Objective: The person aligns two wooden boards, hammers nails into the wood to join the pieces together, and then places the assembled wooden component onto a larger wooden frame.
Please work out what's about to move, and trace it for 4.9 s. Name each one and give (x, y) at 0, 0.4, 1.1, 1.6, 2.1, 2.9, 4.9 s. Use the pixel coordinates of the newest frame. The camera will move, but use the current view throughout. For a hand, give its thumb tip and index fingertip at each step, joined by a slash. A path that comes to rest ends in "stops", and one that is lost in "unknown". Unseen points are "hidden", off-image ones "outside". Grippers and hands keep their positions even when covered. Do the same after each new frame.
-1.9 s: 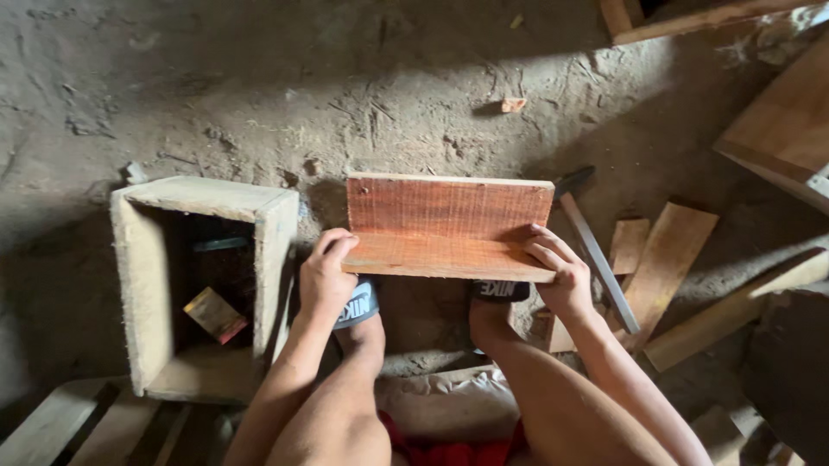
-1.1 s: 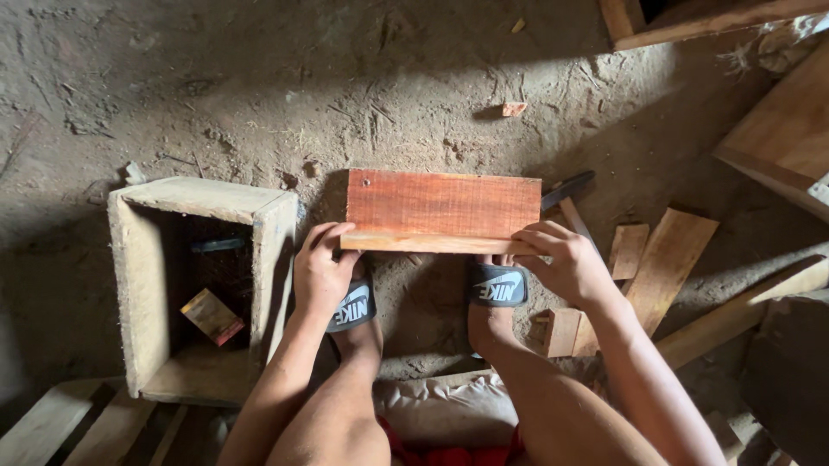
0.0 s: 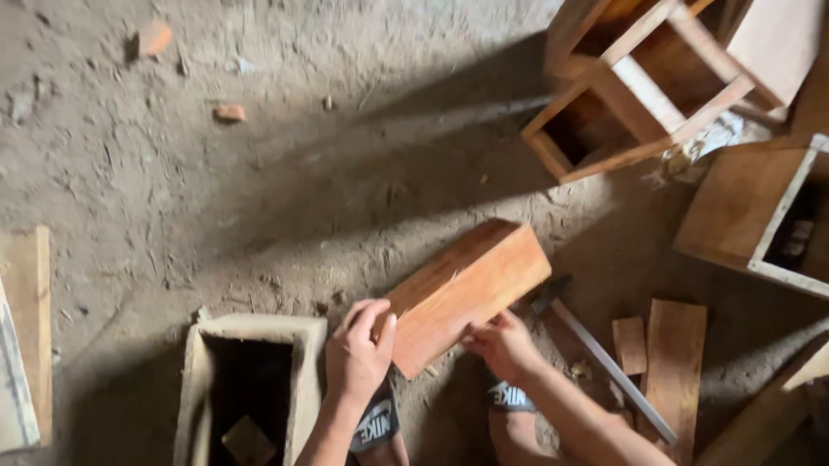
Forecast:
L-shaped joined wooden boards: (464, 295) (453, 266) (441, 265) (443, 285) (447, 266) (457, 284) hidden
small wooden block: (630, 346) (630, 346) (620, 335) (511, 331) (435, 352) (420, 356) hidden
left hand: (391, 322)/(384, 307) (411, 331)/(405, 298) (391, 344)/(379, 318) (380, 355)/(363, 338) (383, 329)/(376, 328) (418, 360)/(408, 343) unknown
right hand: (480, 320)/(474, 304) (464, 309)/(460, 300) (608, 345)/(635, 335) (506, 345)/(515, 306) (433, 370)/(438, 322) (443, 320)/(432, 326) unknown

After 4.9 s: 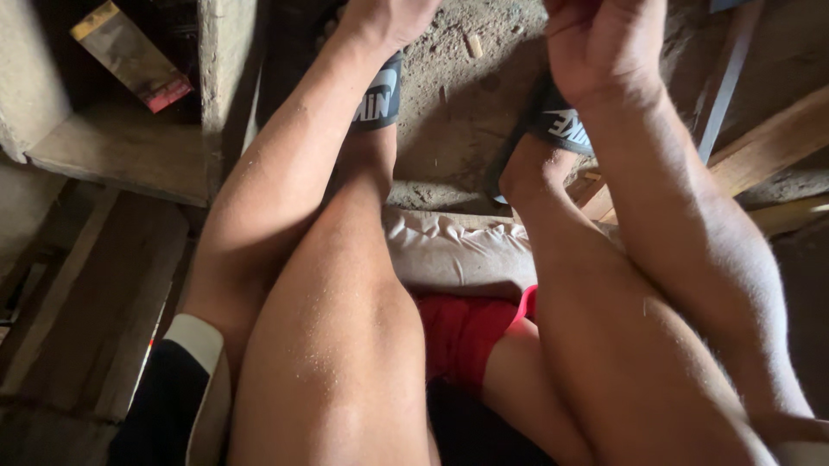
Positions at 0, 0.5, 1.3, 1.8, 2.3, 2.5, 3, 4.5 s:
hammer: (728, 71) (728, 71) (738, 43) (730, 112) (795, 70) (801, 72) (737, 108) (598, 76)

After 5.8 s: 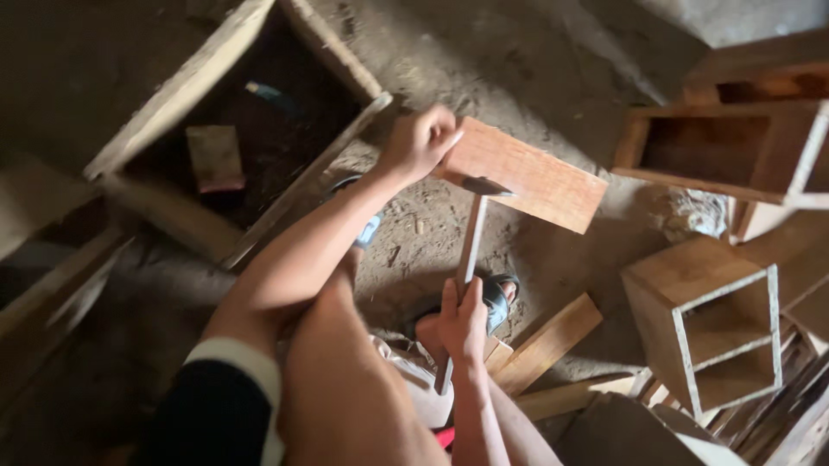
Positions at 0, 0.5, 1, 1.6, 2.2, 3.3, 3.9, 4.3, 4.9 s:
L-shaped joined wooden boards: (521, 175) (521, 174) (521, 176) (518, 183) (514, 195) (504, 173) (513, 174) (511, 175) (500, 172)
hammer: (470, 252) (509, 255) (520, 289) (588, 374) (513, 271) (462, 305) (497, 268) (481, 280) (467, 287)
left hand: (463, 132)/(455, 134) (480, 134)/(469, 130) (481, 139)/(470, 136) (481, 144)/(469, 142) (476, 157)/(464, 149) (435, 170)/(439, 120) (438, 174)/(450, 122) (437, 175)/(449, 123) (342, 177)/(356, 183)
right hand: (449, 282)/(457, 287) (469, 297)/(475, 299) (465, 312)/(465, 315) (468, 337)/(471, 334) (456, 310)/(465, 310) (477, 326)/(483, 326) (509, 280)/(508, 285) (494, 289)/(493, 292) (450, 301)/(440, 313)

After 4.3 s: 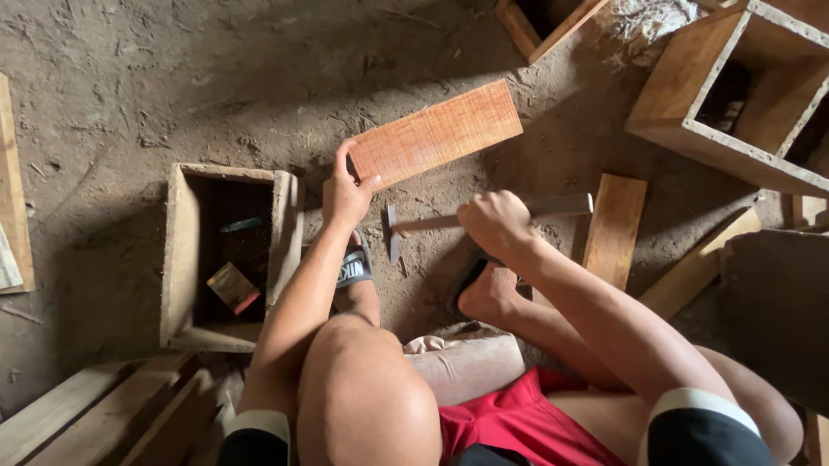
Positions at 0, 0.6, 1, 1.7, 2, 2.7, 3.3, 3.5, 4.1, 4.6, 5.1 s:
hammer: (464, 220) (453, 233) (444, 237) (440, 233) (441, 233) (424, 233) (424, 230) (435, 229) (426, 230) (491, 221) (426, 217)
left hand: (377, 180)/(352, 143) (336, 234)/(347, 231) (350, 249)/(353, 245) (368, 173)/(367, 177) (367, 174)/(368, 176) (371, 181)/(377, 174) (370, 179)/(379, 178) (351, 157)/(354, 161) (351, 142)/(344, 144) stops
right hand: (478, 218)/(480, 221) (448, 252)/(453, 266) (435, 248)/(437, 264) (431, 249)/(437, 263) (432, 250)/(437, 264) (425, 263)/(440, 271) (423, 258)/(438, 263) (435, 266)/(446, 271) (430, 258)/(441, 267) (452, 255)/(451, 266) (431, 263)/(437, 272)

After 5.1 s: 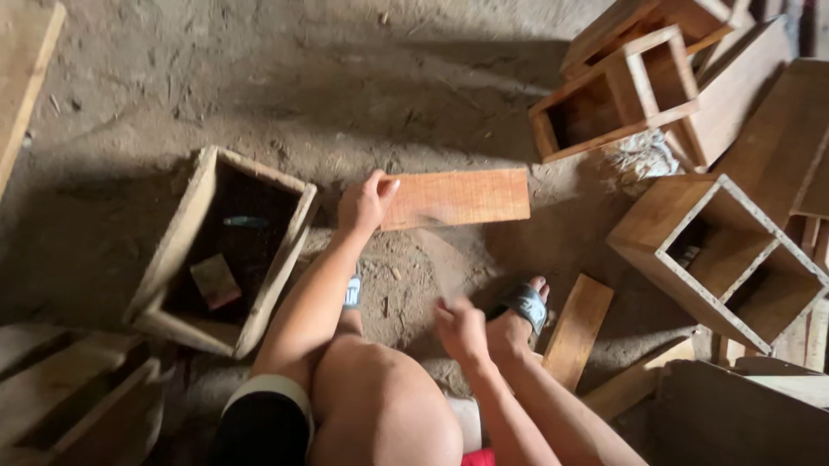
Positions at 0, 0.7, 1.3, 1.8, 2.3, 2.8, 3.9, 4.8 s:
hammer: (447, 269) (434, 282) (444, 281) (448, 281) (450, 280) (440, 278) (443, 273) (435, 277)
left hand: (396, 184)/(386, 181) (384, 189)/(370, 193) (364, 232)/(366, 235) (398, 211)/(398, 212) (398, 220)/(401, 216) (400, 219)/(400, 219) (394, 210)/(399, 210) (391, 192)/(384, 184)
right hand: (441, 313)/(443, 322) (428, 301)/(435, 315) (426, 298)/(427, 315) (430, 299)/(430, 312) (433, 299)/(431, 311) (432, 306)/(439, 313) (434, 301)/(443, 312) (444, 307)/(452, 319)

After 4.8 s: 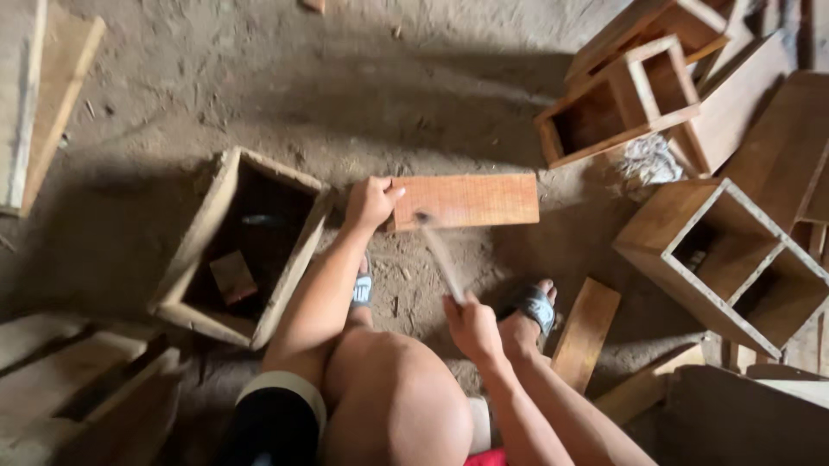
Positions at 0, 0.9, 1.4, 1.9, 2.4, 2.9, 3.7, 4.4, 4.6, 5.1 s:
L-shaped joined wooden boards: (465, 201) (460, 201) (466, 174) (461, 178) (441, 169) stops
hammer: (447, 269) (439, 272) (498, 283) (539, 311) (590, 321) stops
small wooden block: hidden hidden hidden (415, 203) (394, 196) (394, 196) (394, 196) hidden hidden hidden
small wooden block: (537, 361) (537, 361) (537, 361) (537, 361) (537, 361) (537, 361) (534, 306) (556, 279) (574, 274) (557, 268)
left hand: (402, 191)/(395, 183) (402, 193)/(394, 187) (414, 203)/(402, 200) (391, 182)/(376, 180) (368, 287)/(367, 297) (342, 278)/(343, 291) unknown
right hand: (456, 300)/(463, 311) (441, 300)/(450, 309) (477, 304)/(478, 317) (509, 318)/(521, 331) unknown

